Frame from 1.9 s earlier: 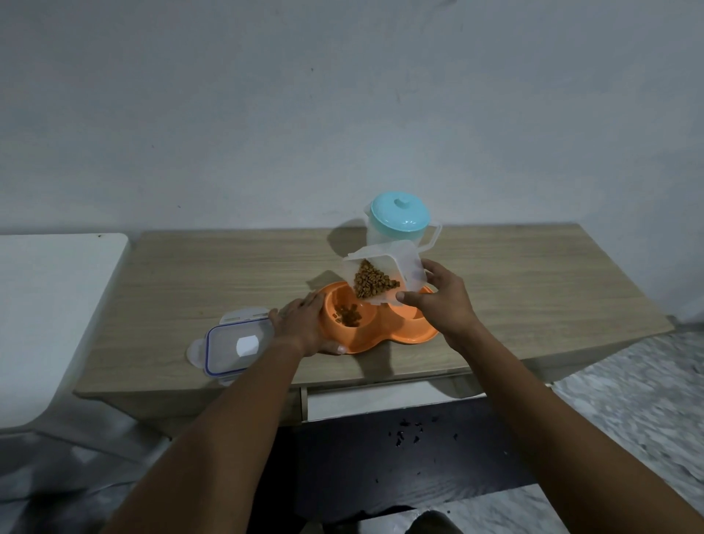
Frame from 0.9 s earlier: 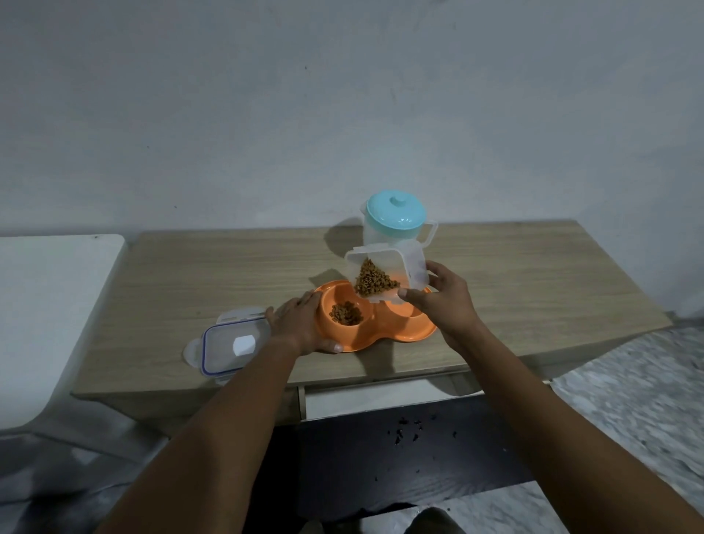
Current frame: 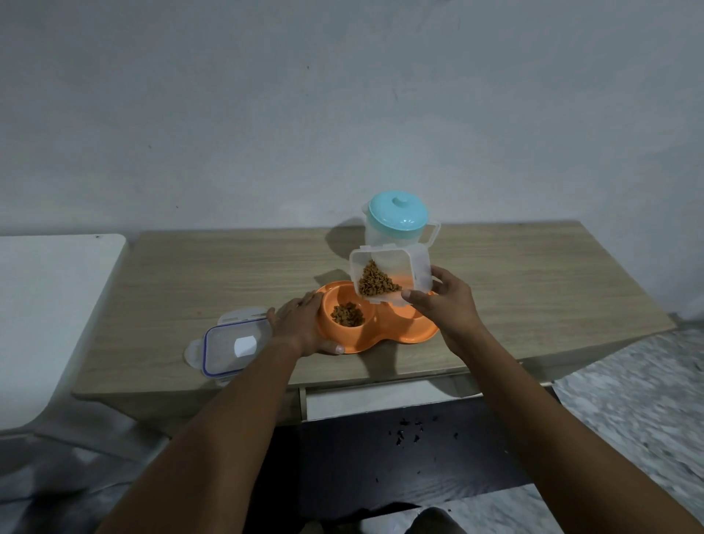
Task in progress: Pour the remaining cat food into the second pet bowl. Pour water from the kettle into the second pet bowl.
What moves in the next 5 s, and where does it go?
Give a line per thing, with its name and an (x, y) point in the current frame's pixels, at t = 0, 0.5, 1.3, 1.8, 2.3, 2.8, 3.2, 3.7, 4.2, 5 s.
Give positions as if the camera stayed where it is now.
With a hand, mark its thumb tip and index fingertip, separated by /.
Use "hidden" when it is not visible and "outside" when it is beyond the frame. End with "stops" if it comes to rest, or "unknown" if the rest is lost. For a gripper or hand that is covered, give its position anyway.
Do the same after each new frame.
clear plastic cat food box: (391, 273) (383, 272) (325, 249) (318, 249) stops
clear pitcher with turquoise lid: (397, 226) (397, 226) (397, 226) (397, 226) (397, 226) (395, 225) (408, 224) (449, 237) (475, 263) (470, 259)
left hand: (345, 349)/(323, 288) (346, 352)/(327, 292) (345, 348)/(325, 288) (339, 344)/(325, 291) (378, 329)/(347, 279) (378, 330)/(345, 283) (374, 330)/(345, 278) stops
right hand: (399, 295)/(418, 268) (392, 295)/(410, 265) (346, 252)/(349, 253) (340, 257)/(339, 256) (429, 209)/(434, 202) (416, 202)/(411, 225) (429, 200)/(425, 217) (449, 205)/(485, 224) (447, 241)/(492, 248) (438, 241)/(484, 241)

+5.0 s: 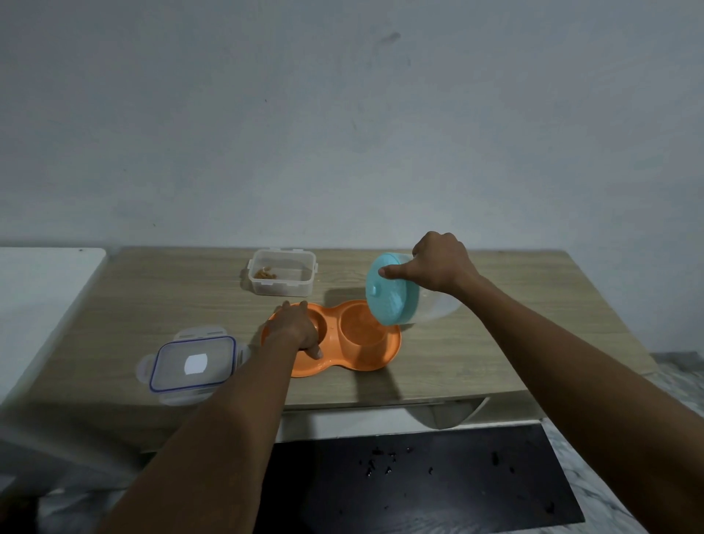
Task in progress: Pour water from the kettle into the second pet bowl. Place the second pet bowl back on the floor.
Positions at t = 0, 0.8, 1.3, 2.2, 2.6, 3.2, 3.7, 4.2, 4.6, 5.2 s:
clear pitcher with turquoise lid: (410, 290) (417, 287) (419, 286) (397, 260) (360, 253) stops
orange double pet bowl: (333, 337) (333, 337) (333, 337) (333, 337) (333, 337) (334, 337) (350, 334) (523, 348) outside outside
left hand: (319, 356)/(300, 298) (318, 358)/(300, 299) (318, 357)/(300, 298) (320, 357)/(301, 298) (316, 359)/(301, 299) (290, 329)/(284, 334) (297, 325)/(297, 320) (485, 343)/(476, 334) outside outside
right hand: (381, 270)/(425, 272) (384, 268)/(430, 268) (386, 266)/(433, 266) (417, 235)/(436, 256) (380, 229)/(386, 250) (390, 322)/(386, 335) (408, 330)/(413, 331) (598, 353)/(589, 345) outside outside

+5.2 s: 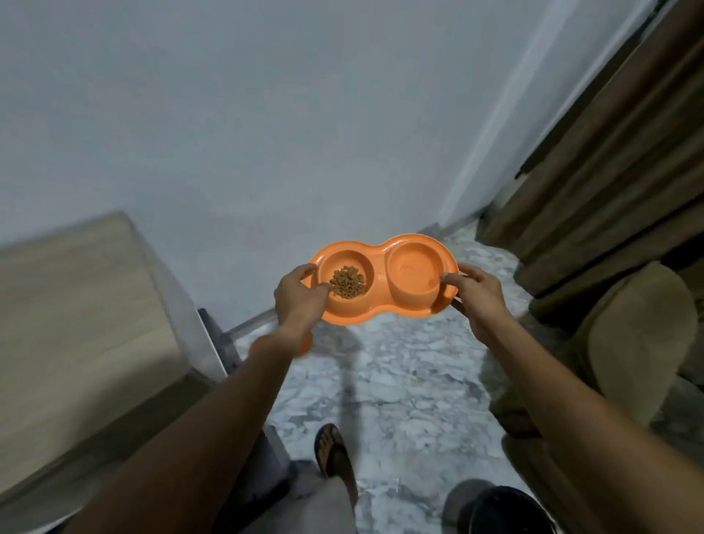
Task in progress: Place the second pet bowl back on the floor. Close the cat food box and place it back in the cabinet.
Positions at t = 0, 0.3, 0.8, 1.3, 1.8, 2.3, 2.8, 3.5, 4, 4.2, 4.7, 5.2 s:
orange double pet bowl: (381, 279) (375, 267) (348, 310) (344, 313) stops
left hand: (330, 283)/(317, 265) (341, 277)/(333, 268) (333, 323)/(324, 318) (328, 324)/(319, 319) (339, 292)/(324, 286) (298, 221)/(275, 196) outside unknown
right hand: (443, 280)/(448, 268) (416, 267)/(418, 255) (371, 304)/(370, 297) (361, 304)/(365, 301) (359, 278)/(363, 272) (337, 219)/(339, 211) outside/(15, 363) outside outside outside outside unknown

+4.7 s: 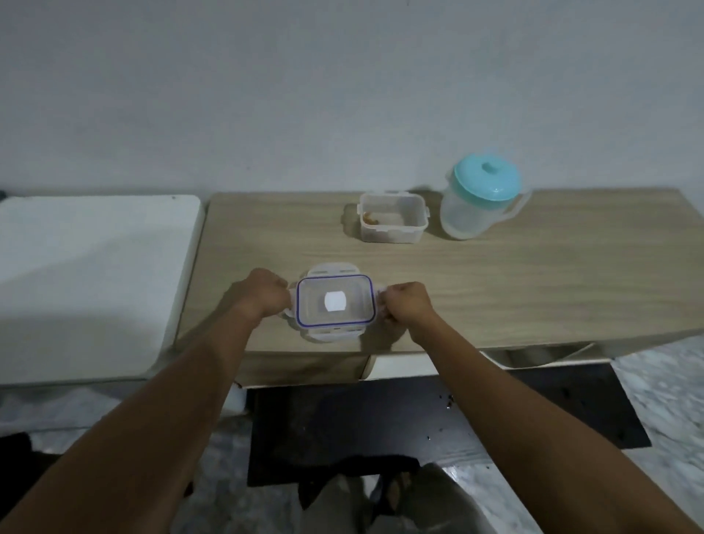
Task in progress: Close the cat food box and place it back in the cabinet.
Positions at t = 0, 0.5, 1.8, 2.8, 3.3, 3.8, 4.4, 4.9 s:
clear plastic cat food box: (393, 217) hidden (391, 248) (390, 248) (394, 247) (418, 258) (497, 349) (552, 414)
clear box lid with blue seal: (336, 301) (398, 208) (390, 242) (389, 240) (392, 239) (416, 248) (493, 334) (548, 396)
left hand: (291, 301)/(286, 290) (343, 212)/(353, 203) (362, 243)/(355, 247) (382, 271)/(370, 216) (389, 271)/(367, 230) (412, 281)/(381, 258) (489, 383)/(445, 346) (542, 451)/(489, 416)
right hand: (379, 301)/(380, 310) (452, 211)/(439, 200) (418, 250)/(416, 235) (411, 272)/(401, 216) (403, 275)/(417, 223) (434, 280)/(441, 246) (512, 382)/(520, 335) (564, 443)/(572, 398)

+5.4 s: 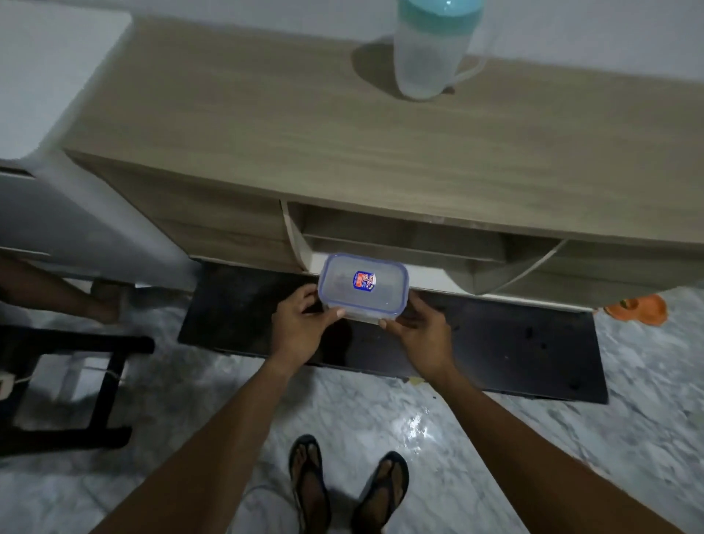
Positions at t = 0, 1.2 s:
clear plastic cat food box: (363, 292) (341, 224)
clear box lid with blue seal: (363, 283) (341, 218)
left hand: (345, 313)/(326, 292) (334, 240)/(318, 236)
right hand: (381, 325)/(389, 292) (361, 245)/(384, 228)

